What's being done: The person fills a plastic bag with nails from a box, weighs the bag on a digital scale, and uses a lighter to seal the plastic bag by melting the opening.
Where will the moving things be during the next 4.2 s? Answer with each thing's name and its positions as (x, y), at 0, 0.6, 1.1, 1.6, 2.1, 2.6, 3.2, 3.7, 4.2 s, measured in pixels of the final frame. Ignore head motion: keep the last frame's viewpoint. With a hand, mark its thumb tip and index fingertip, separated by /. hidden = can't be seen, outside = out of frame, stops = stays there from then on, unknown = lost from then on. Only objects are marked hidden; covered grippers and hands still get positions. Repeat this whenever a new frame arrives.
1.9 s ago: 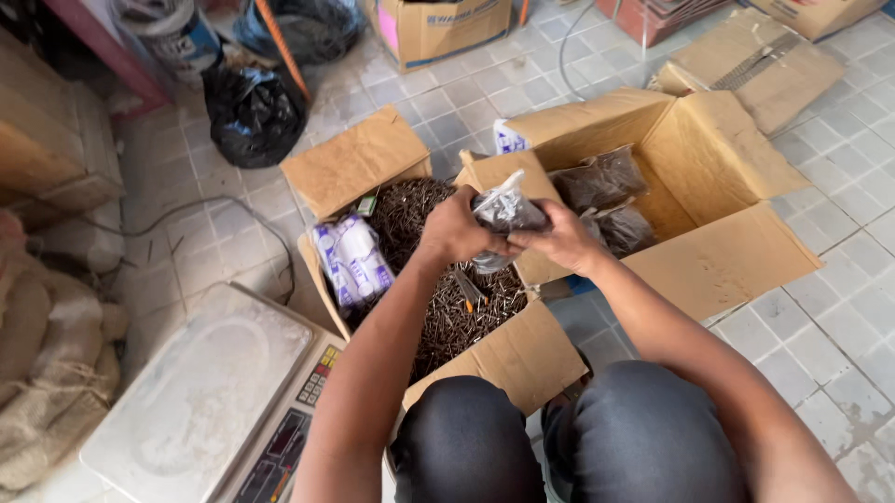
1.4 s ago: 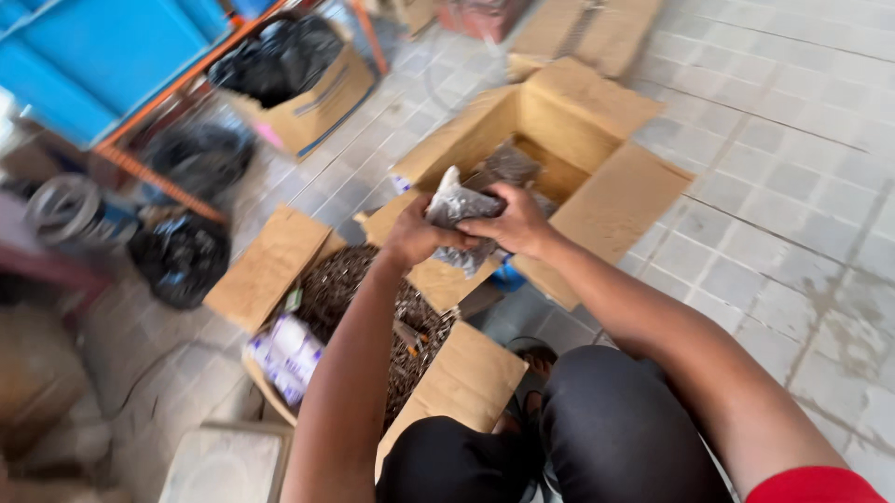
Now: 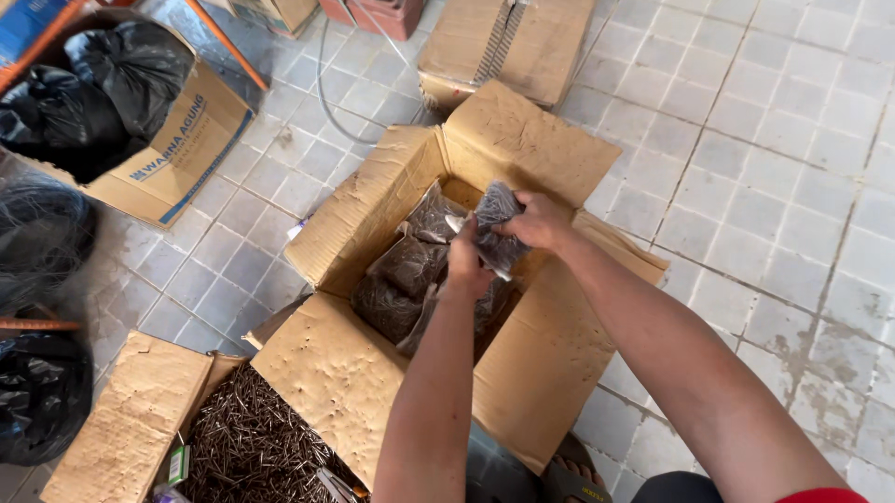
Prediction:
sealed clear bag of nails: (495, 228) (500, 236) (501, 243) (507, 261) (510, 258) (508, 256) (494, 271) stops
left hand: (477, 204)/(490, 220) (472, 217)/(483, 230) (474, 211)/(490, 233) (501, 214)/(488, 221) (499, 239)/(502, 228) (511, 262)/(494, 229) (498, 264)/(481, 229) (475, 260)/(456, 221) (321, 339)/(285, 313)
right hand: (485, 231)/(502, 203) (503, 226)/(500, 212) (507, 234)/(512, 222) (503, 254)/(507, 258) (506, 238)/(509, 225) (513, 261)/(495, 220) (499, 269)/(489, 224) (482, 256)/(462, 218) (317, 340)/(306, 315)

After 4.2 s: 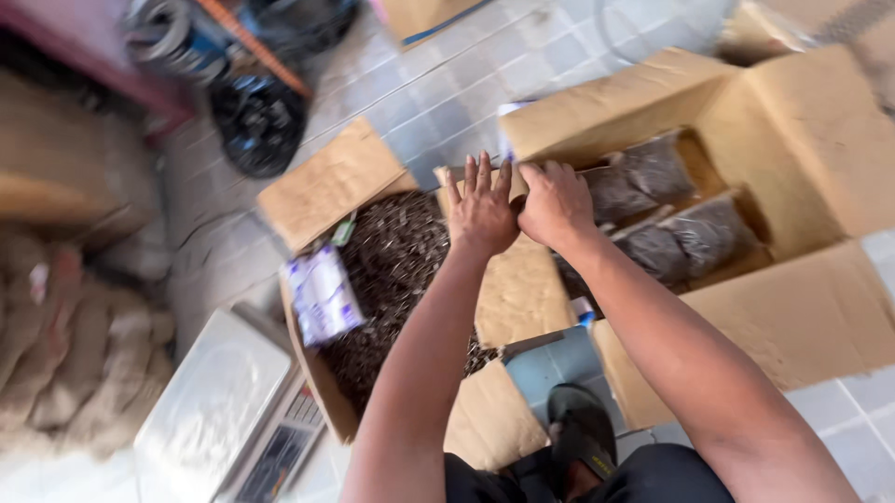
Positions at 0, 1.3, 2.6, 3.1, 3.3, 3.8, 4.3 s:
purple and white pack of plastic bags: (323, 295) (332, 290) (343, 285) (327, 291) (330, 291) (328, 296) (322, 304)
left hand: (524, 201)/(506, 163) (303, 342)/(301, 323) (334, 329)/(310, 295) (326, 323)/(292, 286) (321, 306)/(287, 280) (326, 303)/(298, 277) (312, 301)/(284, 290)
right hand: (521, 200)/(521, 175) (322, 316)/(321, 308) (346, 313)/(341, 290) (312, 291)/(317, 283) (316, 290)/(315, 291) (289, 287)/(283, 279) (271, 278)/(261, 271)

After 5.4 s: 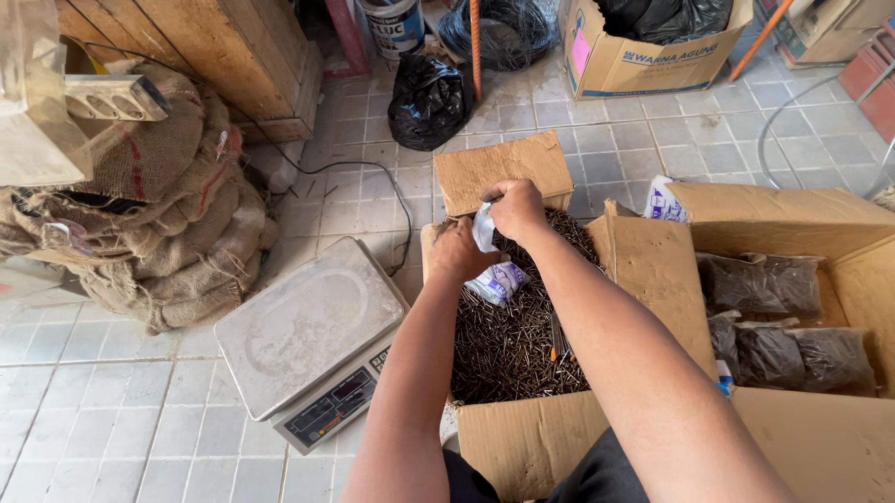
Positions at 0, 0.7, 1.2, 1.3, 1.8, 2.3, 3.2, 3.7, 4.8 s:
purple and white pack of plastic bags: (489, 275) (479, 271) (472, 284) (473, 281) (474, 294) stops
thin clear plastic bag: (484, 228) (478, 205) (487, 209) (490, 207) (453, 193) (497, 198) (520, 232) (509, 227) (527, 212)
left hand: (508, 254)/(471, 230) (482, 248)/(461, 245) (462, 245)/(467, 239) (462, 242)/(470, 229) (470, 208)/(466, 207) (513, 242)/(506, 235) (500, 207)/(489, 210) (484, 239)/(476, 235) (502, 234)/(474, 221)
right hand: (494, 209)/(481, 197) (489, 179)/(472, 164) (509, 172)/(491, 161) (510, 172)/(495, 164) (496, 166)/(497, 173) (498, 201)/(506, 179) (482, 189)/(504, 207) (519, 210)/(522, 200) (514, 232)/(513, 230)

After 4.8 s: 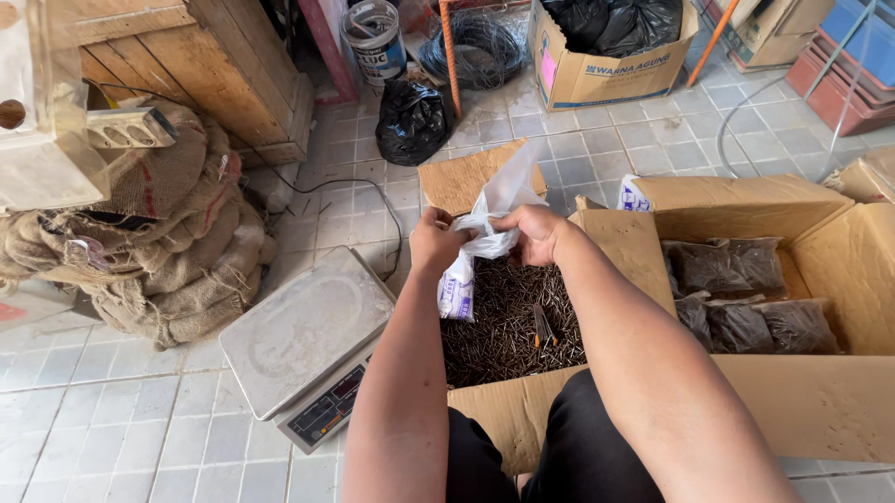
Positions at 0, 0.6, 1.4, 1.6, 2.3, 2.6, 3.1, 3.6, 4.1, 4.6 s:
thin clear plastic bag: (498, 212) (483, 228) (480, 261) (488, 247) (485, 249) (478, 255) (480, 253) (486, 259) (501, 257) (503, 261)
left hand: (476, 234)/(451, 224) (482, 218)/(466, 222) (485, 217)/(468, 226) (491, 244)/(483, 232) (468, 236)/(467, 228) (470, 234)/(468, 224) (469, 250)/(487, 248) (473, 246)/(481, 237) (481, 256)/(495, 254) (492, 251)/(497, 244)
right hand: (486, 230)/(487, 229) (477, 202)/(493, 214) (468, 253)/(484, 229) (501, 231)/(504, 228) (515, 242)/(509, 238) (504, 245)/(488, 239) (496, 258)/(484, 236) (501, 249)/(508, 259) (511, 250)/(525, 258) (524, 264)/(527, 263)

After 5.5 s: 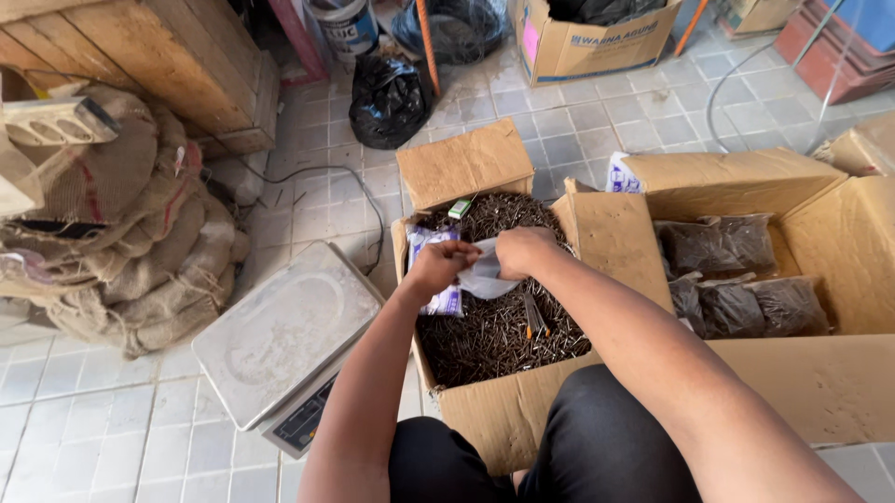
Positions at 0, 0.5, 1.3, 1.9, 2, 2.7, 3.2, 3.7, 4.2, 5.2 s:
thin clear plastic bag: (485, 271) (483, 254) (486, 263) (468, 290) (471, 286) (481, 281) (483, 292) (482, 290) (481, 292) (477, 313)
handful of dark nails: hidden hidden hidden hidden hidden hidden (531, 267) (526, 251) (483, 276) hidden
left hand: (477, 258)/(478, 253) (477, 257)/(481, 254) (464, 281)/(479, 272) (450, 281)/(466, 280) (450, 280)/(466, 278) (470, 275)/(474, 268) (470, 296)/(477, 290) (474, 300)/(468, 289) (484, 289)/(478, 269) (460, 296)/(461, 296)
right hand: (505, 275)/(514, 267) (489, 267)/(507, 253) (511, 227)/(520, 230) (439, 282)/(457, 272) (436, 278)/(453, 277) (444, 295)/(459, 270) (524, 285)/(521, 269) (521, 265)/(522, 248) (490, 294)/(480, 281) (490, 313)/(490, 316)

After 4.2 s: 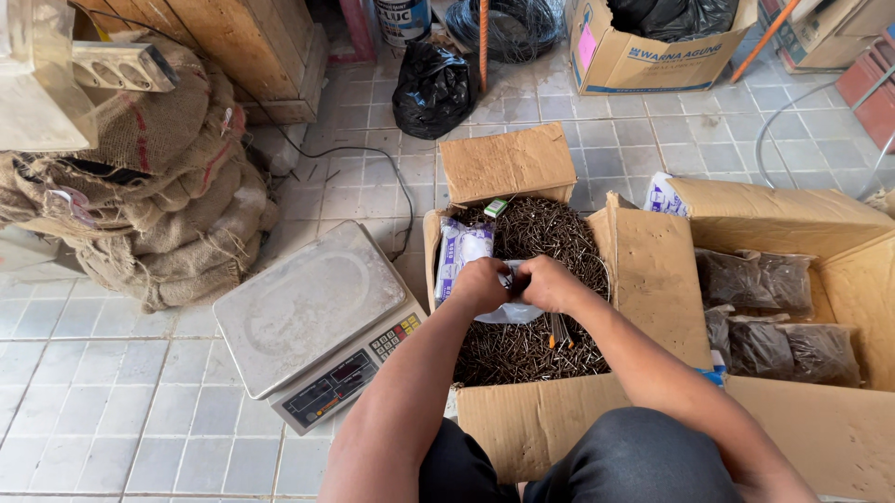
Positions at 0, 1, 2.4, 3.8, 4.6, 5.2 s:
thin clear plastic bag: (510, 298) (503, 318) (495, 338) (493, 302) (481, 302) (491, 300)
left hand: (514, 295)/(509, 274) (488, 299)/(488, 299) (476, 324)/(485, 327) (471, 289)/(481, 289) (455, 288)/(457, 287) (466, 286)/(466, 286)
right hand: (520, 302)/(510, 287) (519, 321)/(518, 324) (470, 307)/(481, 309) (516, 340)/(524, 294) (566, 328)/(567, 321) (579, 278)/(595, 270)

